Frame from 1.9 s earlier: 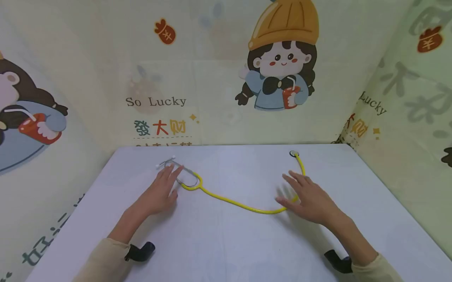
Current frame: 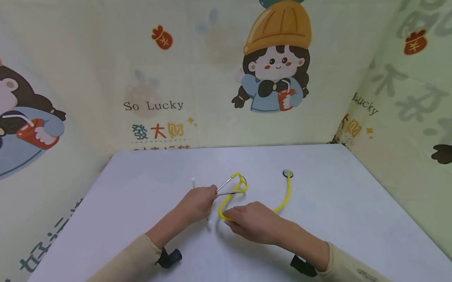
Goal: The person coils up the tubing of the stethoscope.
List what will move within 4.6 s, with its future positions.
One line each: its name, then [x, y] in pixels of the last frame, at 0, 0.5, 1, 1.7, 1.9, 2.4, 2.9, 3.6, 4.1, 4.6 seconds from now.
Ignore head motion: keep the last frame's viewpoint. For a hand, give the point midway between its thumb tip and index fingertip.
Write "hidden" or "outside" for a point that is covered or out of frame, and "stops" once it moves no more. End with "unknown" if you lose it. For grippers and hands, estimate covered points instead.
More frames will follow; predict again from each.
yellow stethoscope: [232, 196] [244, 207] [237, 191] [215, 184] [221, 194] [237, 214] [226, 185] [204, 173] [223, 206] [237, 222]
left hand: [214, 201] [223, 220] [217, 206] [199, 193] [203, 201] [217, 223] [209, 201] [189, 187] [205, 214] [218, 232]
right hand: [228, 225] [233, 188] [238, 194] [236, 211] [240, 200] [242, 183] [238, 191] [238, 211] [232, 215] [241, 199]

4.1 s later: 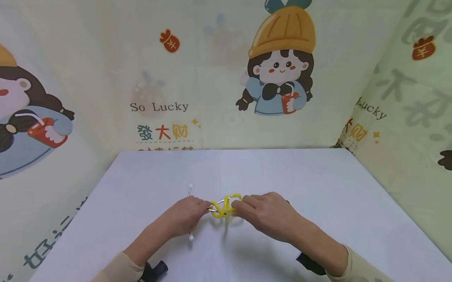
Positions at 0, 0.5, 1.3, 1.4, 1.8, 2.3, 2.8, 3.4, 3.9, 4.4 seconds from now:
yellow stethoscope: [225, 207] [240, 222] [220, 192] [220, 192] [227, 197] [229, 199] [229, 198] [229, 201] [232, 198] [229, 200]
left hand: [208, 214] [220, 232] [206, 207] [206, 208] [212, 215] [215, 215] [214, 214] [216, 217] [219, 213] [214, 215]
right hand: [234, 215] [243, 200] [233, 222] [232, 226] [236, 213] [242, 203] [241, 191] [240, 196] [245, 193] [246, 189]

